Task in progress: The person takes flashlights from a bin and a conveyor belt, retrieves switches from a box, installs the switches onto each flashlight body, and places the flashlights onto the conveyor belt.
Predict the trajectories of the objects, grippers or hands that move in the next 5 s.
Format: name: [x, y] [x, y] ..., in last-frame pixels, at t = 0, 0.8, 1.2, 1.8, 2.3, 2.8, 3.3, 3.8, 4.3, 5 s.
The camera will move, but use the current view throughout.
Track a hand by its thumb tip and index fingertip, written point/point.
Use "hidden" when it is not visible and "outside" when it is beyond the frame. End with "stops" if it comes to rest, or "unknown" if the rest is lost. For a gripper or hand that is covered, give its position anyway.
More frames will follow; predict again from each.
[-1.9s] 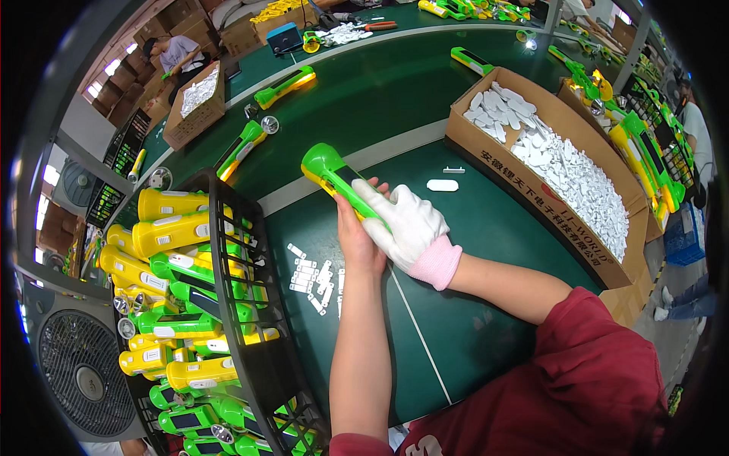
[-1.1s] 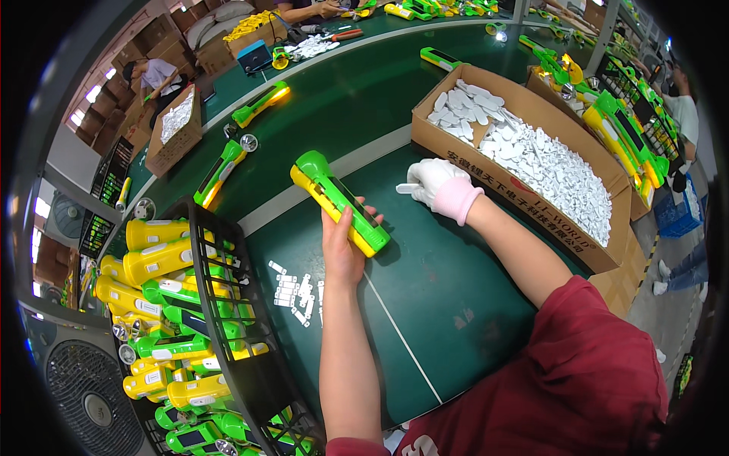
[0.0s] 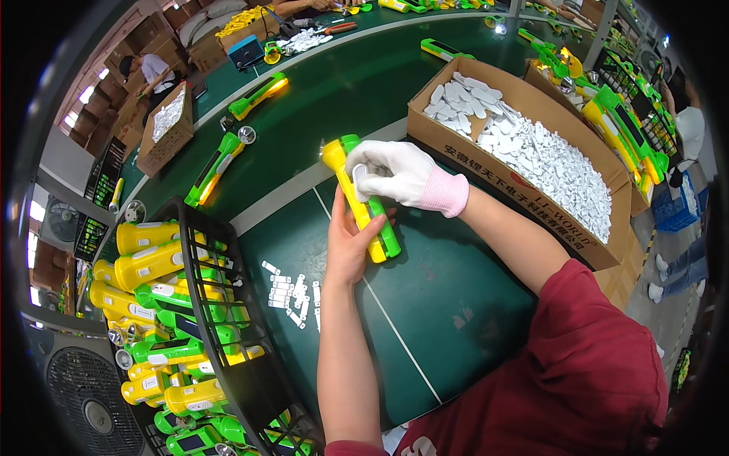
green and yellow flashlight: [360, 199] [359, 208] [361, 210] [357, 207] [367, 210] [383, 174] [370, 189] [351, 197] [335, 199] [339, 199]
white oval switch cover: [360, 182] [347, 188] [354, 194] [355, 198] [365, 200] hidden hidden hidden hidden hidden
left hand: [384, 216]/[356, 178] [354, 203]/[359, 185] [356, 202]/[363, 188] [362, 206]/[360, 187] [366, 206]/[374, 200] [402, 200]/[365, 184] [370, 199]/[360, 200] [338, 207]/[346, 205] [328, 202]/[334, 188] [331, 203]/[336, 189]
right hand: [364, 185]/[356, 174] [353, 188]/[345, 139] [344, 161]/[350, 151] [348, 162]/[361, 149] [346, 163]/[352, 143] [360, 159]/[367, 146] [352, 162]/[368, 160] [377, 221]/[389, 219] [560, 195]/[560, 186] [566, 166]/[566, 164]

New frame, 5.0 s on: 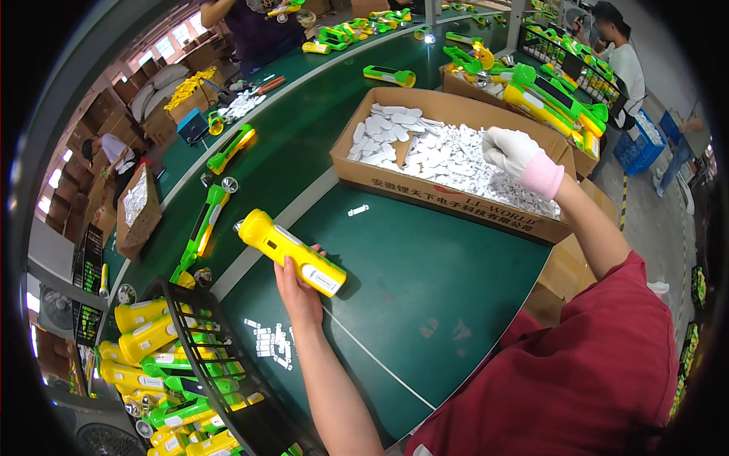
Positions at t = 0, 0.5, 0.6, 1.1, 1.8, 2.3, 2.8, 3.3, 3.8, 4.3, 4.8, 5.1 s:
green and yellow flashlight: [290, 253] [300, 255] [298, 256] [300, 251] [313, 247] [317, 246] [313, 249] [314, 248] [313, 249] [293, 248] [266, 215] [271, 178]
white oval switch cover: hidden hidden hidden [277, 254] [297, 245] [301, 243] [297, 247] [297, 245] [296, 248] [275, 229] [256, 213] [267, 179]
small white slide switch: [487, 137] [316, 244] [304, 248] [305, 243] [307, 233] [312, 228] [305, 232] [305, 229] [294, 236] [283, 242] hidden hidden
left hand: [284, 259]/[287, 245] [313, 258]/[305, 246] [312, 257]/[301, 245] [315, 254]/[298, 245] [332, 255]/[305, 243] [336, 257]/[309, 240] [334, 258]/[309, 243] [334, 257]/[310, 241] [334, 258]/[311, 244] [310, 257]/[298, 240] [293, 256]/[288, 242] [302, 254]/[295, 241]
right hand: [491, 159]/[492, 157] [318, 238]/[319, 238] [309, 247]/[309, 246] [309, 245]/[307, 245] [310, 232]/[312, 225] [312, 229]/[322, 207] [305, 235]/[313, 222] [305, 232]/[314, 221] [300, 230]/[311, 222] [312, 264]/[323, 246] [300, 230]/[297, 208] [301, 172]/[295, 161]

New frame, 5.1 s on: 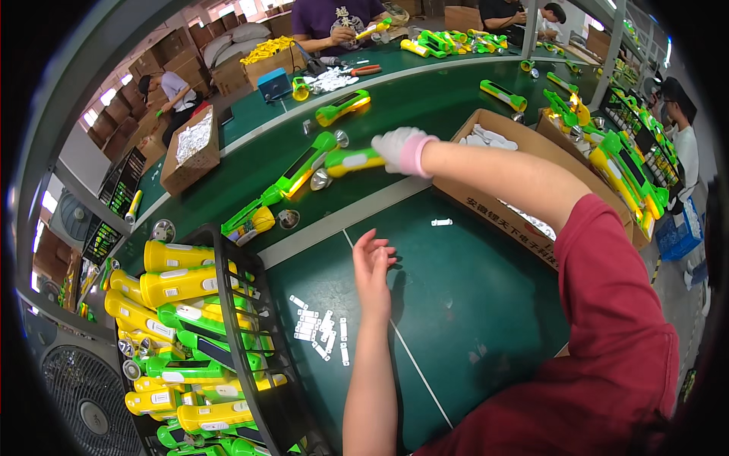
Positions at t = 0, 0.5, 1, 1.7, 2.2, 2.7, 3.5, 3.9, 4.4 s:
green and yellow flashlight: [359, 161] [366, 150] [369, 271] [373, 276] [405, 277] [385, 268] [368, 205] [403, 141] [416, 132]
white oval switch cover: [354, 161] [365, 146] [373, 263] [386, 280] [418, 280] [402, 271] [369, 204] [402, 141] hidden
left hand: [379, 248]/[373, 232] [390, 251]/[383, 235] [321, 274]/[340, 228] [346, 292]/[357, 234] [348, 303]/[356, 237] [371, 290]/[366, 238] [328, 272]/[351, 227] [358, 254]/[380, 229] [388, 265]/[402, 244]
right hand: [393, 165]/[388, 152] [392, 162]/[384, 145] [397, 299]/[405, 270] [385, 307]/[393, 272] [412, 304]/[410, 263] [383, 289]/[391, 251] [407, 230]/[373, 195] [431, 146]/[403, 126] [362, 103]/[350, 94]

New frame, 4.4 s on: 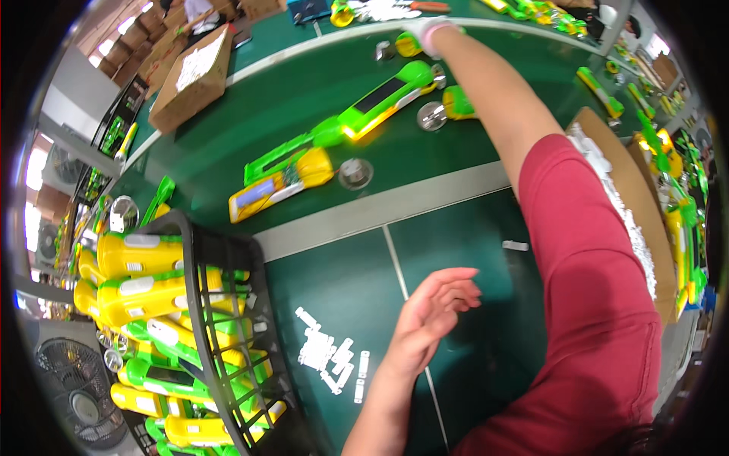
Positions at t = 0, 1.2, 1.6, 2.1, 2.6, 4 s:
green and yellow flashlight: [419, 41] [457, 365] [432, 346] [427, 343] [434, 360] [432, 360]
left hand: [446, 317]/[461, 271] [404, 291]/[425, 237] [379, 265]/[406, 233] [371, 261]/[396, 238] [390, 273]/[403, 240] [416, 273]/[411, 246]
right hand: [419, 45]/[404, 31] [384, 297]/[410, 243] [419, 310]/[426, 254] [417, 308]/[419, 255] [418, 315]/[420, 265] [421, 315]/[411, 264]

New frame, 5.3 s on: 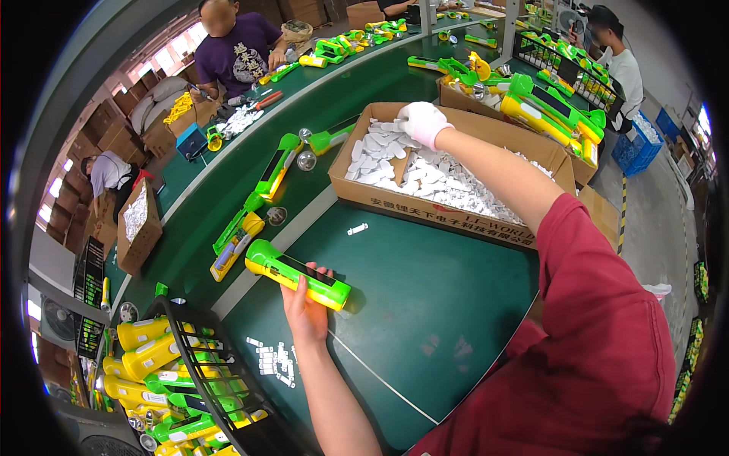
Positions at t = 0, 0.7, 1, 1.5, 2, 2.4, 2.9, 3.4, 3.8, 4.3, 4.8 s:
green and yellow flashlight: [297, 275] [298, 270] [306, 271] [310, 270] [309, 271] [314, 279] [315, 281] [313, 281] [312, 285] stops
white oval switch cover: [401, 122] [303, 241] [294, 257] [297, 258] [292, 262] [304, 268] [306, 270] [301, 270] [299, 275] stops
left hand: [301, 276]/[293, 262] [310, 274]/[295, 258] [322, 272]/[303, 256] [318, 271]/[307, 253] [318, 271]/[304, 253] [312, 273]/[314, 257] [312, 278]/[318, 260] [307, 277]/[313, 259] [305, 283]/[326, 265] [305, 283]/[334, 273] [298, 285]/[323, 273]
right hand: [402, 124]/[403, 124] [300, 234]/[304, 232] [292, 257]/[282, 249] [296, 257]/[287, 251] [299, 264]/[283, 251] [292, 249]/[291, 225] [286, 244]/[293, 233] [283, 239]/[290, 226] [288, 214]/[290, 235] [278, 245]/[281, 254] [324, 277]/[336, 258]

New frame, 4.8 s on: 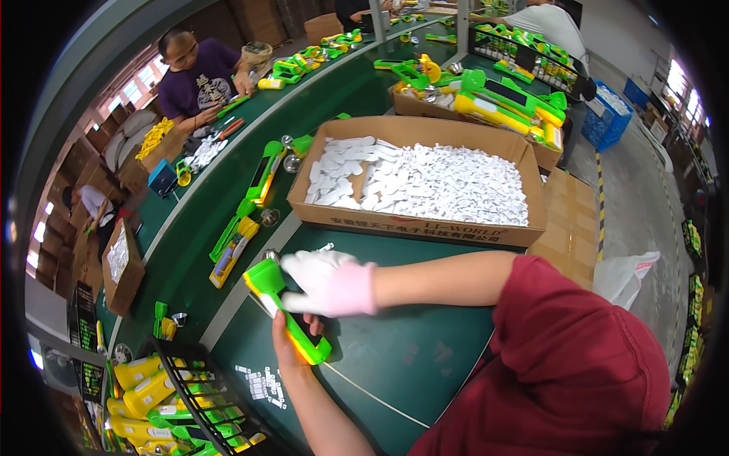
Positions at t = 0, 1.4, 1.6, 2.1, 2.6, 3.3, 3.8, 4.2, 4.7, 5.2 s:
green and yellow flashlight: [288, 311] [301, 310] [297, 310] [304, 305] [306, 301] stops
left hand: [273, 310]/[297, 296] [289, 301]/[289, 285] [287, 299]/[283, 284] [290, 298]/[286, 281] [312, 296]/[287, 282] stops
right hand: [295, 300]/[305, 280] [301, 293]/[304, 289] [294, 301]/[293, 293] [298, 294]/[294, 288] [296, 287]/[293, 283] [297, 285]/[300, 278] [299, 285]/[302, 264] [297, 286]/[300, 262] [298, 292]/[306, 269] [288, 283]/[303, 266]

